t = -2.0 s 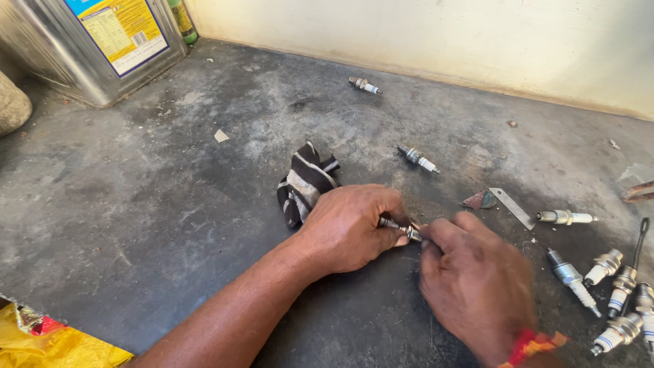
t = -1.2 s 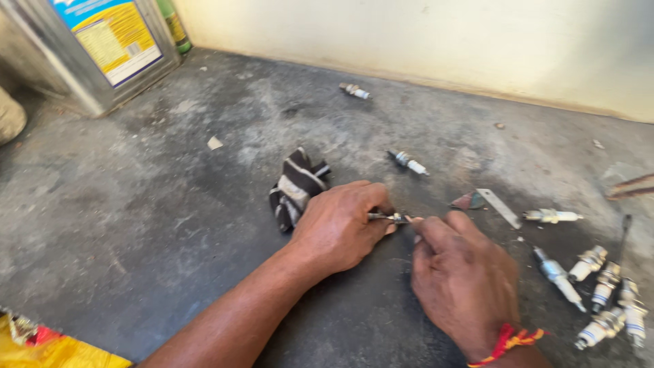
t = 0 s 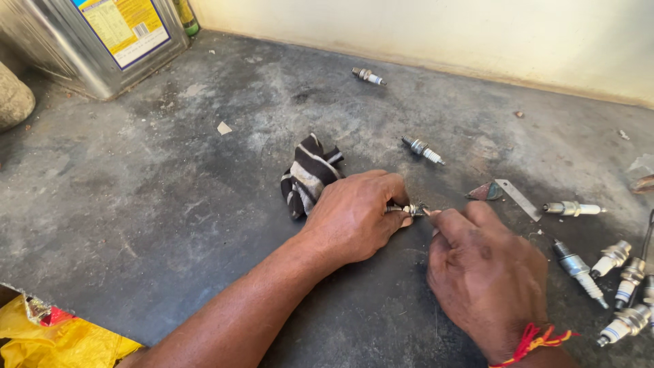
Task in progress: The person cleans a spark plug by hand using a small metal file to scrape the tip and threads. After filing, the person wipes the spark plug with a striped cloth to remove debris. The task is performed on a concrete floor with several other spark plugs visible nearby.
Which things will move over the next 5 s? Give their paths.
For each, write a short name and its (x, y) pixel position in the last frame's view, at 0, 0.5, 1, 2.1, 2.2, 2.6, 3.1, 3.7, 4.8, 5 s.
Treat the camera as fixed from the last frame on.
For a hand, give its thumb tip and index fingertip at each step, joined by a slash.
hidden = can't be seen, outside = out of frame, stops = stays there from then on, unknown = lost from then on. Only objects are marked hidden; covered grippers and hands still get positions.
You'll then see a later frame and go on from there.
right hand: (437, 237)/(435, 221) (431, 227)/(432, 221) (432, 224)/(427, 211) (440, 225)/(437, 218) (438, 227)/(434, 217) (435, 228)/(431, 217) (438, 222)/(436, 218) (431, 233)/(432, 224) (436, 230)/(432, 217) (438, 228)/(437, 219)

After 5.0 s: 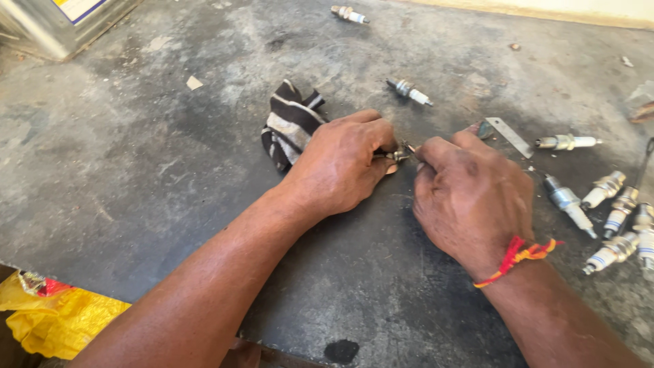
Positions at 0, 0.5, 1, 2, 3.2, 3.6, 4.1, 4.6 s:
small metal scraping brush: (414, 151) (427, 142) (406, 149) (415, 145) (410, 149) (408, 147) (436, 147) (406, 152)
left hand: (393, 166)/(386, 149) (393, 163)/(384, 145) (389, 162)/(376, 148) (390, 162)/(383, 147) (387, 162)/(373, 147) (387, 161)/(373, 148) (390, 165)/(376, 151) (392, 167)/(381, 149)
right hand: (425, 167)/(424, 158) (435, 151)/(430, 141) (418, 168)/(415, 155) (426, 158)/(424, 152) (425, 162)/(419, 151) (423, 156)/(416, 147) (449, 155)/(447, 151) (416, 171)/(408, 150)

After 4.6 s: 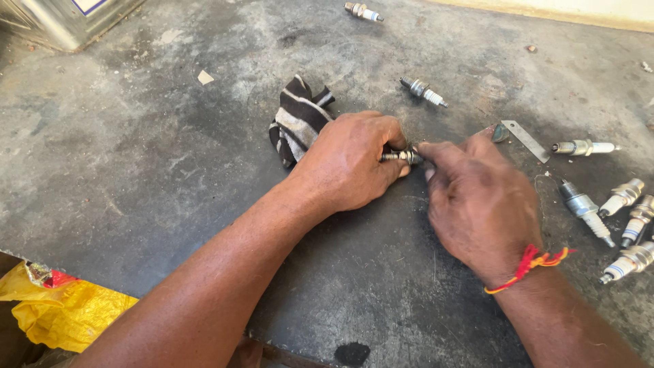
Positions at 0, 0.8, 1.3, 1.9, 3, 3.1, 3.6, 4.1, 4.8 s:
spark plug: (402, 155) (409, 147) (400, 150) (408, 136) (408, 145) (411, 141) (409, 149) (406, 151) (413, 146)
small metal scraping brush: (421, 153) (419, 154) (426, 152) (438, 152) (423, 157) (414, 168) (409, 170) (435, 156) (429, 159)
left hand: (406, 169)/(395, 150) (411, 147)/(388, 149) (403, 157)/(392, 141) (404, 137)/(387, 139) (407, 136)/(382, 147) (408, 130)/(381, 146) (405, 133)/(383, 148) (404, 136)/(383, 146) (409, 140)/(384, 145)
right hand: (431, 173)/(423, 152) (431, 182)/(424, 158) (432, 171)/(428, 149) (441, 161)/(441, 145) (429, 177)/(426, 159) (423, 189)/(418, 170) (418, 183)/(418, 165) (440, 164)/(437, 148) (437, 169)/(433, 159)

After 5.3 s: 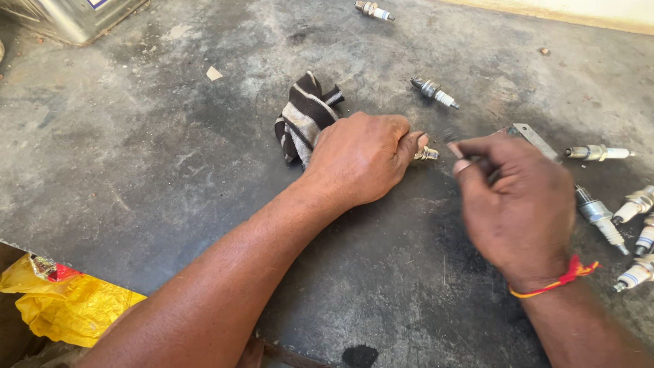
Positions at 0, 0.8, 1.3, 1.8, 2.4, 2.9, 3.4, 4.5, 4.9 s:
small metal scraping brush: (457, 152) (452, 154) (448, 156) (442, 161) (432, 171) (440, 163) (443, 160) (442, 168) (445, 155)
left hand: (426, 136)/(393, 154) (417, 147)/(399, 142) (420, 142)/(398, 143) (420, 137)/(398, 143) (420, 136)/(398, 145) (423, 136)/(400, 146) (421, 137)/(398, 146) (419, 144)/(399, 143) (421, 147)/(402, 145)
right hand: (462, 163)/(459, 151) (458, 164)/(457, 151) (456, 166)/(455, 153) (447, 169)/(446, 160) (442, 184)/(436, 173) (447, 174)/(444, 164) (450, 172)/(449, 162) (450, 186)/(451, 179) (451, 167)/(450, 154)

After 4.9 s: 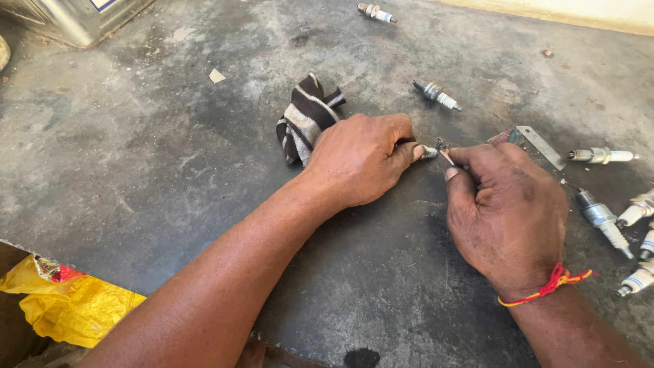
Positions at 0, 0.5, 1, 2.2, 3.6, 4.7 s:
left hand: (422, 149)/(404, 147) (423, 142)/(399, 151) (423, 142)/(398, 149) (426, 164)/(404, 145) (429, 149)/(396, 154) (426, 146)/(399, 152)
right hand: (453, 169)/(452, 157) (452, 177)/(449, 168) (450, 175)/(451, 168) (450, 174)/(453, 163) (455, 178)/(453, 170) (456, 173)/(456, 166)

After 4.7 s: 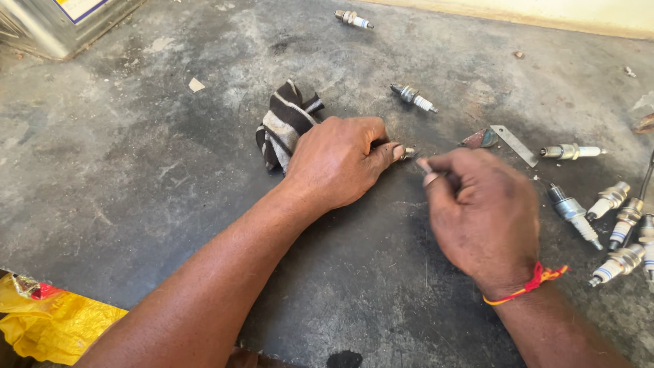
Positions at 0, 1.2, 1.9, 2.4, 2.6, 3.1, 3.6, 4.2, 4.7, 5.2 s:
small metal scraping brush: (425, 167) (411, 173) (434, 157) (434, 158) (436, 154) (424, 162) (415, 169) (421, 163) (419, 157) (442, 147)
left hand: (402, 148)/(377, 154) (402, 145)/(389, 141) (411, 135)/(388, 143) (408, 147)/(398, 133) (403, 156)/(397, 143) (405, 139)/(392, 139) (404, 140)/(389, 145) (404, 137)/(392, 139) (402, 135)/(386, 142) (406, 131)/(385, 138)
right hand: (431, 173)/(431, 166) (417, 186)/(419, 176) (437, 166)/(439, 161) (438, 168)/(440, 153) (442, 159)/(441, 148) (431, 173)/(430, 165) (426, 185)/(419, 168) (432, 178)/(424, 164) (427, 172)/(424, 160) (445, 157)/(442, 145)

